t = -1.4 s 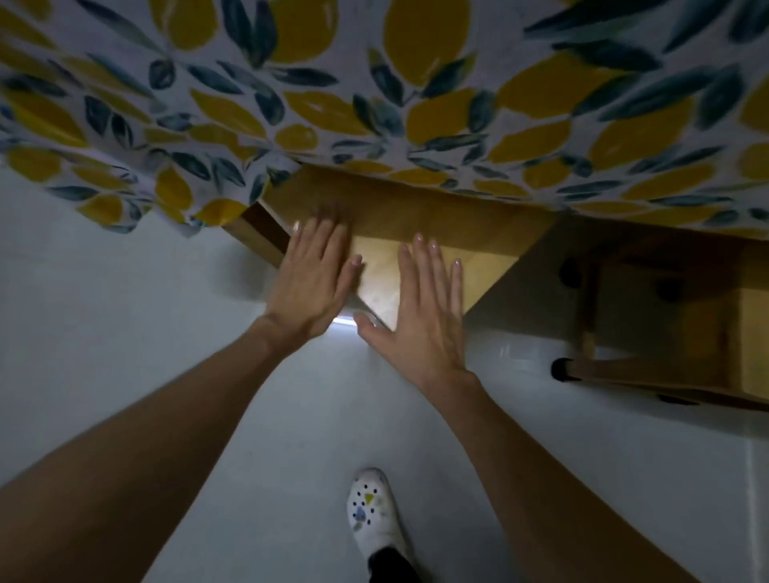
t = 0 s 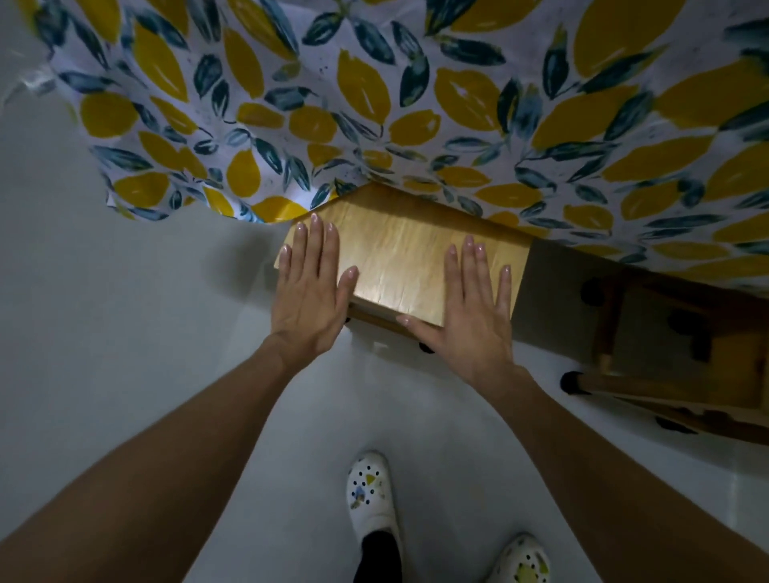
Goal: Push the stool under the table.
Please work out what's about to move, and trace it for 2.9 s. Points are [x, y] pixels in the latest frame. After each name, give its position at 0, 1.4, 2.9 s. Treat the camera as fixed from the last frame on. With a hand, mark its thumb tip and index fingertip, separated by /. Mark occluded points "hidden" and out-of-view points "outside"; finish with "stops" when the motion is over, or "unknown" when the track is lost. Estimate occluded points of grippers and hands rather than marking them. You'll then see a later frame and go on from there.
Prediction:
wooden stool: [402, 252] [402, 241] [430, 244]
left hand: [348, 269]/[327, 226] [349, 253]/[328, 211] [409, 260]/[388, 220]
right hand: [401, 312]/[458, 246] [400, 295]/[459, 230] [477, 285]/[519, 232]

